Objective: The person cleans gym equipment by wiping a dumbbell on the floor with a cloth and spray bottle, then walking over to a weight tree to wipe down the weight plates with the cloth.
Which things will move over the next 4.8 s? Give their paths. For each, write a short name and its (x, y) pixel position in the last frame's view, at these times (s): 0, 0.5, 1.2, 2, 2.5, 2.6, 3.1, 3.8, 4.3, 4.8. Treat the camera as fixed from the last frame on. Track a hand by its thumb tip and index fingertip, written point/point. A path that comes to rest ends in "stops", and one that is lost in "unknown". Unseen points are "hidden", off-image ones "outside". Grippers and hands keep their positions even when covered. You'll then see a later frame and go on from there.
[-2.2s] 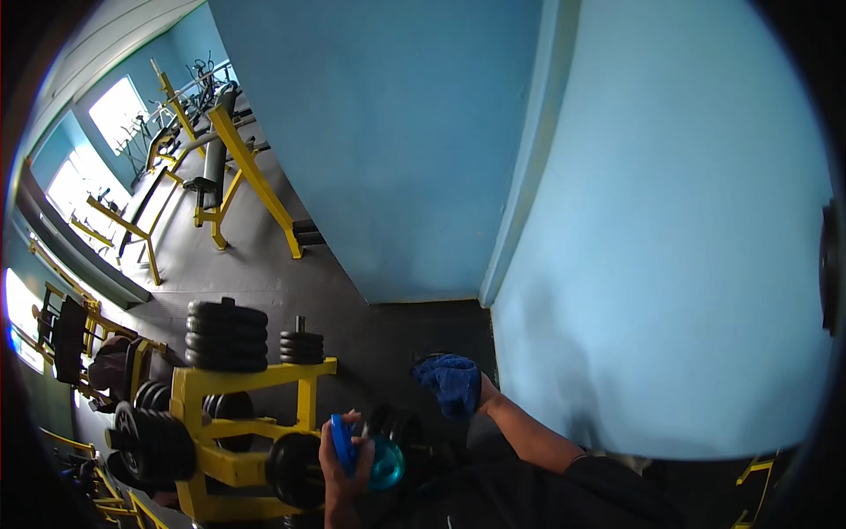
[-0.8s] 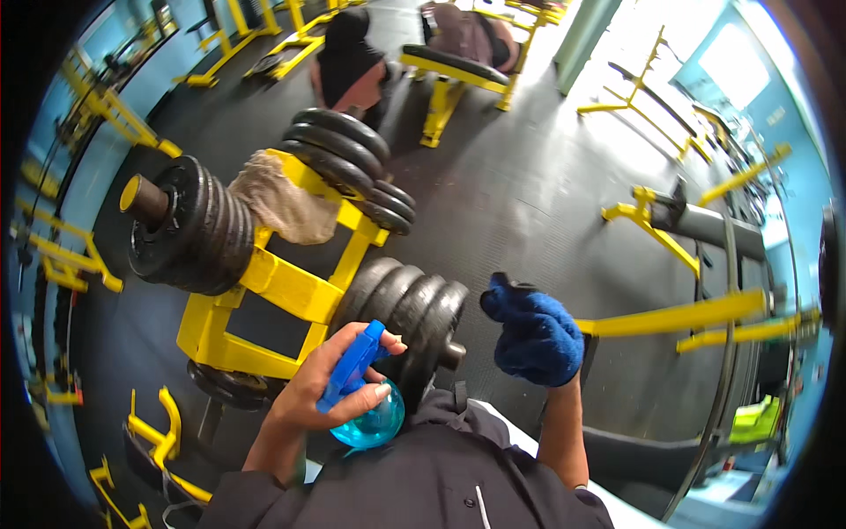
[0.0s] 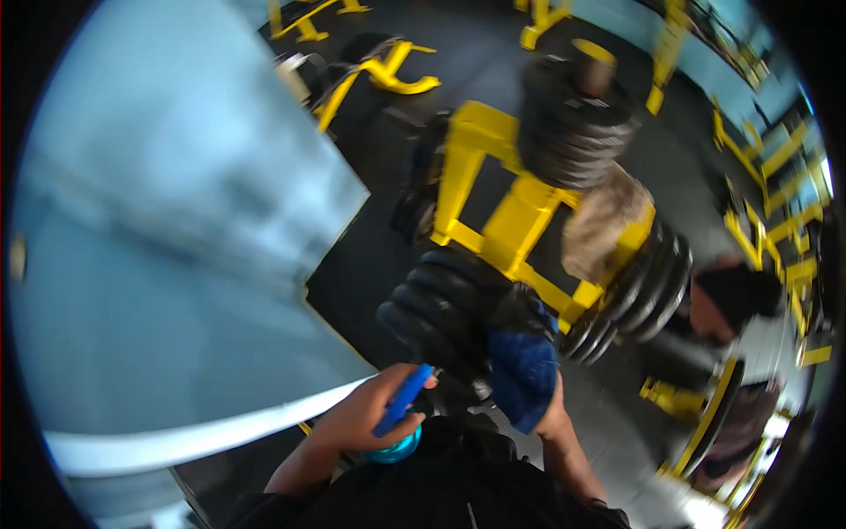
blue spray bottle: (398, 425) (433, 467) (490, 451) (510, 463) (491, 466) (482, 469) (444, 486) (484, 453) (501, 453) (513, 440)
blue and dark gray cloth: (524, 362) (536, 334) (514, 363) (445, 333) (460, 329) (450, 335) (398, 268) (437, 305) (441, 277) (447, 283)
left hand: (420, 419)/(427, 376) (447, 449)/(427, 414) (496, 431)/(470, 410) (517, 445)/(487, 422) (494, 449)/(462, 432) (486, 455)/(456, 437) (450, 473)/(426, 451) (498, 437)/(470, 409) (505, 433)/(477, 413) (518, 421)/(496, 398)
right hand: (498, 384)/(497, 351) (529, 347)/(518, 321) (476, 351)/(467, 319) (440, 370)/(430, 347) (462, 365)/(461, 349) (470, 363)/(468, 348) (425, 312)/(420, 293) (429, 322)/(430, 275) (445, 299)/(449, 266) (447, 301)/(447, 268)

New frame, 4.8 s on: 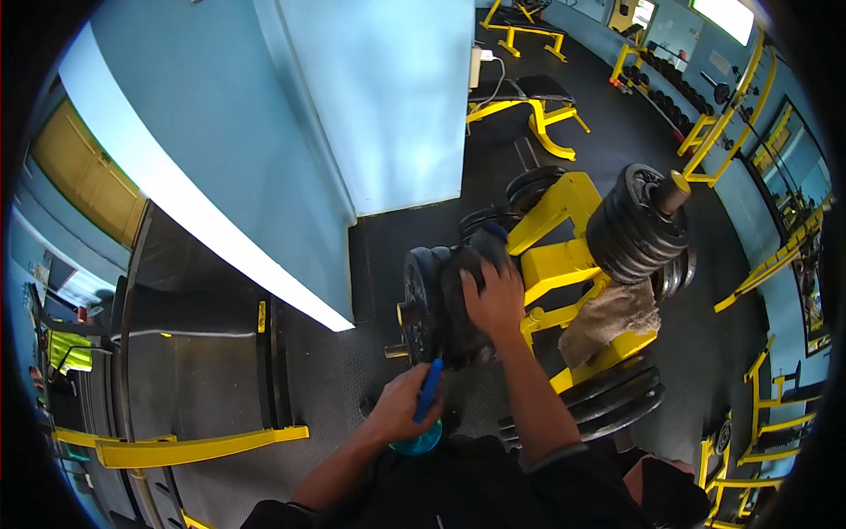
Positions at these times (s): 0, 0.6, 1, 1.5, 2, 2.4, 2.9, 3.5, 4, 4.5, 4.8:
blue spray bottle: (420, 419) (444, 410) (423, 423) (415, 423) (375, 415) (361, 417) (295, 381) (365, 359) (339, 387) (335, 410) (322, 442)
blue and dark gray cloth: (476, 271) (458, 267) (455, 368) (430, 391) (474, 379) (398, 313) (449, 323) (439, 268) (420, 305) (439, 333) (442, 388)
left hand: (437, 408)/(438, 377) (457, 400)/(454, 359) (440, 410)/(434, 377) (425, 416)/(423, 387) (389, 412)/(389, 383) (372, 417)/(374, 393) (310, 375)/(313, 347) (382, 349)/(381, 317) (350, 376)/(327, 355) (347, 399)/(334, 371) (336, 434)/(331, 406)
right hand: (466, 281)/(484, 263) (448, 273)/(460, 256) (427, 380)/(442, 354) (420, 396)/(425, 381) (498, 375)/(485, 342) (438, 323)/(430, 298) (446, 324)/(445, 302) (419, 268)/(436, 277) (413, 315)/(426, 317) (434, 386)/(440, 378) (418, 431)/(424, 421)

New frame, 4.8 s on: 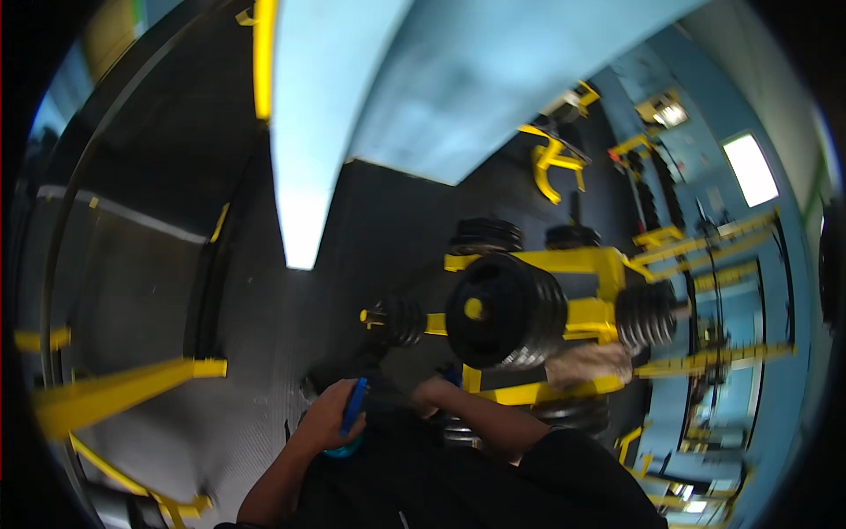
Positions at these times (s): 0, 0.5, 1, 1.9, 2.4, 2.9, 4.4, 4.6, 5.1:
blue spray bottle: (346, 427) (401, 433) (449, 419) (458, 416) (347, 422) (380, 377) (333, 349) (333, 352) (333, 358)
blue and dark gray cloth: (449, 377) (503, 404) (570, 307) (479, 366) (412, 401) (426, 350) (400, 300) (399, 309) (399, 326)
left hand: (364, 418)/(363, 386) (423, 431)/(436, 402) (464, 414)/(473, 386) (472, 409)/(481, 376) (370, 413)/(369, 379) (399, 375)/(397, 359) (345, 348)/(347, 333) (351, 355)/(353, 340) (339, 358)/(342, 343)
right hand: (420, 415)/(420, 405) (508, 414)/(532, 385) (550, 308)/(569, 318) (554, 287)/(557, 283) (433, 395)/(428, 394) (418, 360)/(417, 360) (394, 299)/(406, 303) (397, 305)/(402, 309) (367, 342)/(367, 340)

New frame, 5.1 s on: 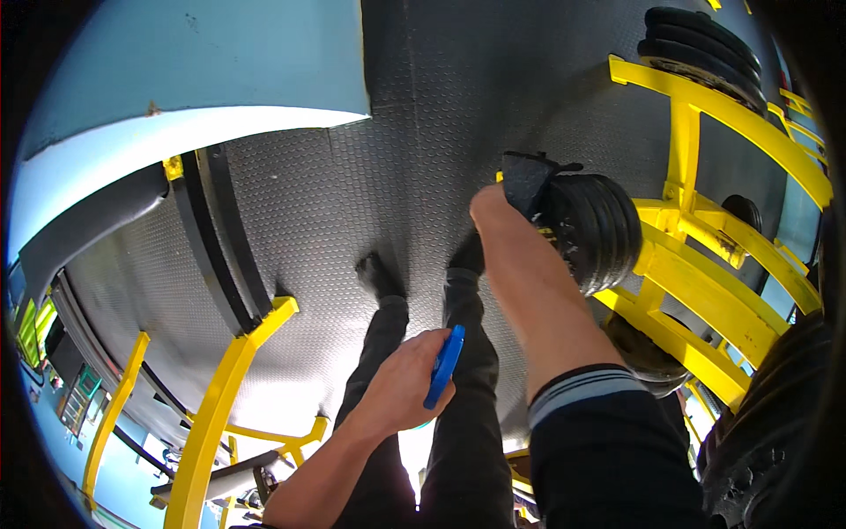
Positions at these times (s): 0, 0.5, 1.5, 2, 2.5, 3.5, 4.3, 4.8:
blue spray bottle: (430, 385) (391, 388) (392, 390) (438, 375) (453, 371) (405, 395) (371, 417) (386, 462)
blue and dark gray cloth: (529, 183) (444, 238) (476, 296) (498, 337) (532, 277) (532, 213) (455, 279) (438, 388)
left hand: (442, 379)/(442, 336) (409, 382)/(406, 342) (414, 386)/(414, 348) (470, 389)/(482, 348) (492, 371)/(503, 332) (435, 391)/(438, 349) (400, 408)/(403, 370) (411, 453)/(418, 417)
right hand: (476, 217)/(476, 209) (454, 253)/(460, 259) (550, 261)/(539, 236) (510, 332)/(507, 321) (496, 300)/(512, 274) (504, 203)/(507, 196) (476, 285)/(491, 276) (428, 392)/(441, 357)

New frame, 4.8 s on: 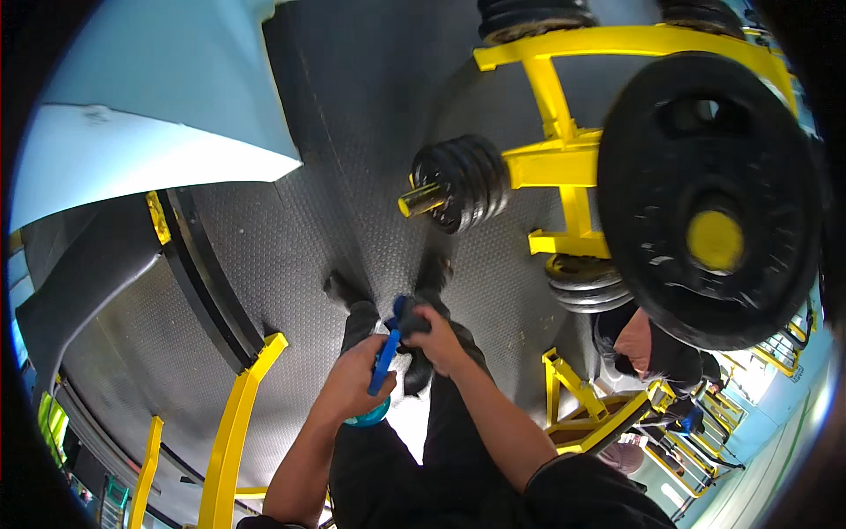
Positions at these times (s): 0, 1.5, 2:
blue spray bottle: (373, 390) (660, 422) (664, 418)
blue and dark gray cloth: (414, 337) (753, 258) (730, 281)
left hand: (391, 377)/(388, 342) (671, 405)/(682, 378) (675, 404)/(689, 370)
right hand: (405, 341)/(409, 311) (742, 273)/(744, 259) (716, 302)/(729, 285)

